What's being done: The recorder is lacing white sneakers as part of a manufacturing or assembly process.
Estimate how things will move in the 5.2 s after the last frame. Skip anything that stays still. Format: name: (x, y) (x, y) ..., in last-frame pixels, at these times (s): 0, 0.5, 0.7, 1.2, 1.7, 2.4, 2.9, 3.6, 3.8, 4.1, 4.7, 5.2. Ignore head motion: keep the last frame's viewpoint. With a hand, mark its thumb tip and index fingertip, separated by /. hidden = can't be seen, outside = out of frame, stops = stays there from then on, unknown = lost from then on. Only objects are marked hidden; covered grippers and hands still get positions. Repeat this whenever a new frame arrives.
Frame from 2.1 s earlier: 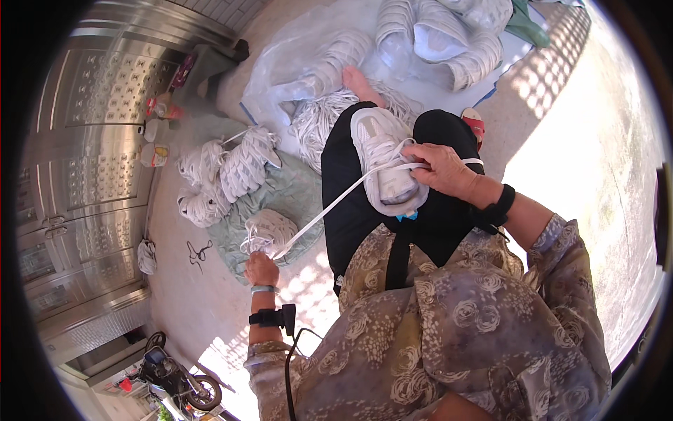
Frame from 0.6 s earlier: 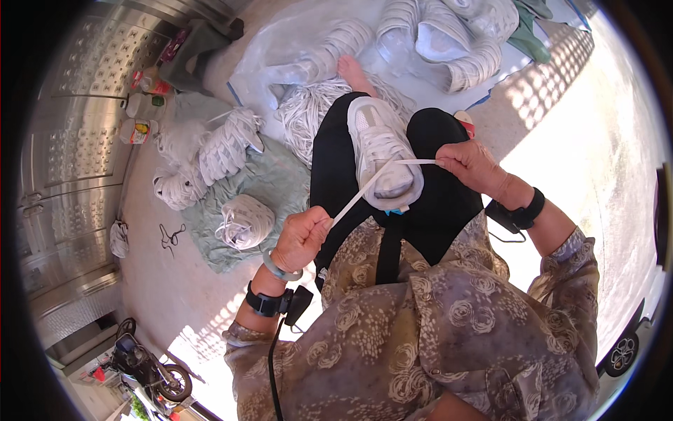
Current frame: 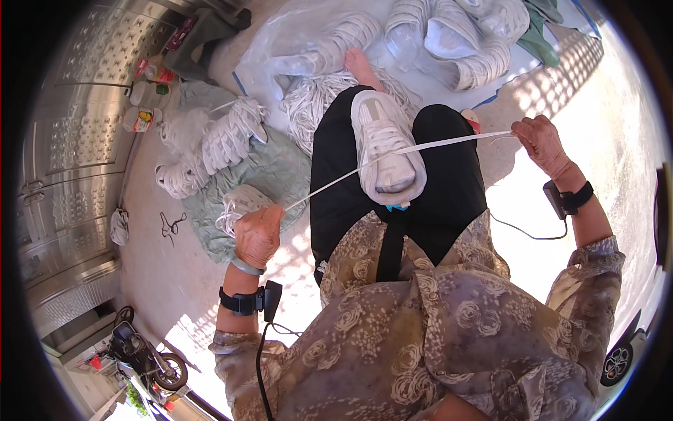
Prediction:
white flat shoelace: (389, 154) (390, 156) (392, 155) (387, 150) (387, 151) (388, 150) (391, 151) (387, 147) (383, 148) (377, 147) (396, 154) (411, 137)
left hand: (279, 213)/(277, 218) (231, 230)/(233, 240) (311, 203)/(313, 219) (352, 152)/(358, 158) (355, 155)/(359, 162) (360, 160)/(361, 162) (370, 157)/(370, 161) (385, 171)/(370, 147) (378, 173)/(371, 156) (370, 167)/(372, 154) (383, 172)/(378, 156) (403, 156)/(405, 149)
right hand: (518, 133)/(519, 132) (559, 138)/(558, 148) (470, 159)/(471, 175) (417, 137)/(414, 141) (413, 142)/(412, 145) (413, 144)/(421, 144) (414, 156)/(426, 151) (411, 159)/(418, 154) (391, 167)/(392, 164) (384, 165)/(384, 159) (494, 182)/(497, 177) (417, 158)/(419, 149)

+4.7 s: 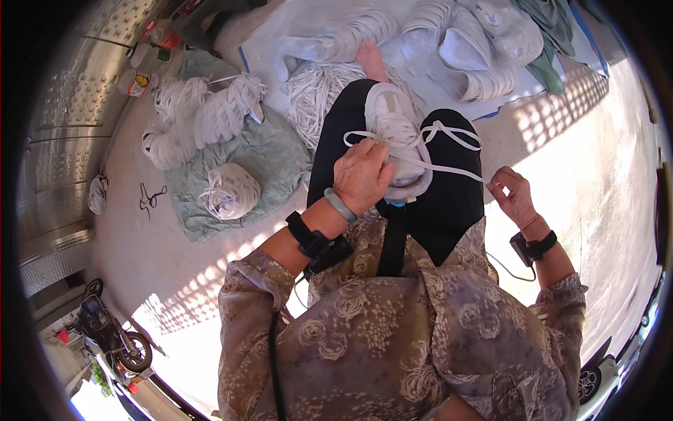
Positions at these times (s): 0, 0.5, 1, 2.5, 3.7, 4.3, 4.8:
white flat shoelace: (403, 151) (420, 136) (424, 134) (395, 148) (401, 151) (396, 150) (401, 154)
left hand: (389, 165)/(387, 149) (410, 153)/(413, 146) (415, 153)/(418, 146) (354, 149)/(353, 142) (372, 149)/(372, 150) (373, 167)/(370, 146) (348, 196)/(348, 197)
right hand: (492, 191)/(495, 187) (423, 157)/(425, 149) (429, 153)/(421, 145) (427, 147)/(427, 144) (470, 163)/(475, 166) (508, 161)/(508, 159) (527, 162)/(527, 161)

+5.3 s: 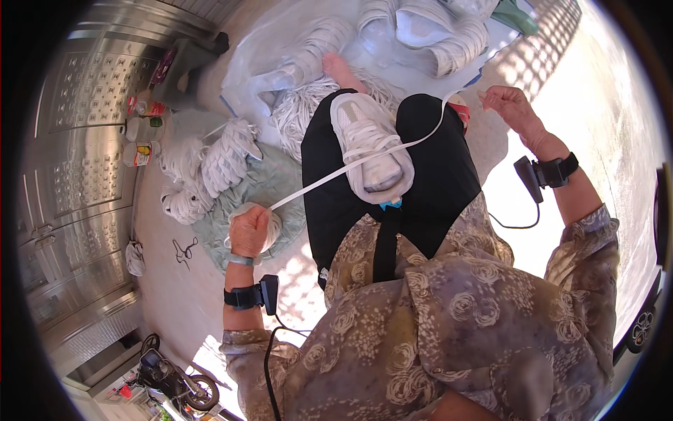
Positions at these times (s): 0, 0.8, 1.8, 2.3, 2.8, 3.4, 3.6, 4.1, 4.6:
white sneaker upper: (371, 148) (371, 148) (370, 147) (372, 146) (365, 145) (367, 146) (368, 146) (375, 139) (374, 135)
white flat shoelace: (374, 155) (361, 161) (368, 158) (374, 156) (368, 149) (369, 152) (369, 150) (379, 136) (384, 129)
left hand: (268, 216)/(266, 219) (282, 221)/(281, 226) (288, 193)/(300, 214) (338, 172)/(341, 180) (353, 156)/(352, 158) (357, 155)/(354, 153) (356, 155)/(354, 152) (364, 151)/(361, 149) (355, 151)/(351, 151)
right hand: (477, 95)/(480, 109) (396, 144)/(402, 149) (392, 147)/(397, 153) (394, 151)/(411, 152) (379, 173)/(377, 175) (379, 165)/(377, 170) (376, 167)/(374, 168) (383, 164)/(377, 167) (375, 171)/(374, 165)

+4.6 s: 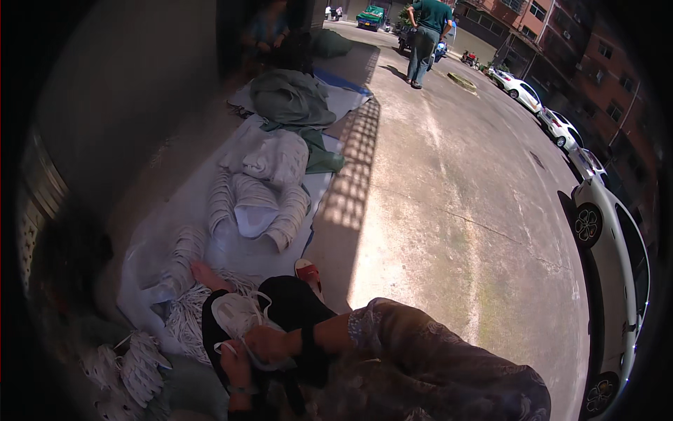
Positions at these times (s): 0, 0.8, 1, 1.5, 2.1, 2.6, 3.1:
white flat shoelace: (252, 319) (255, 332) (256, 334) (261, 326) (262, 327) (258, 341) (264, 332)
left hand: (240, 344)/(237, 345) (238, 351)/(234, 349) (250, 350)/(240, 343) (263, 340)/(261, 332) (262, 340)/(261, 338) (243, 394)/(240, 393) (216, 406)/(216, 408)
right hand: (263, 353)/(260, 349) (312, 319)/(312, 319) (286, 330)/(284, 324) (274, 333)/(275, 327) (276, 331)/(269, 321) (273, 320)/(267, 316) (282, 300)/(277, 302)

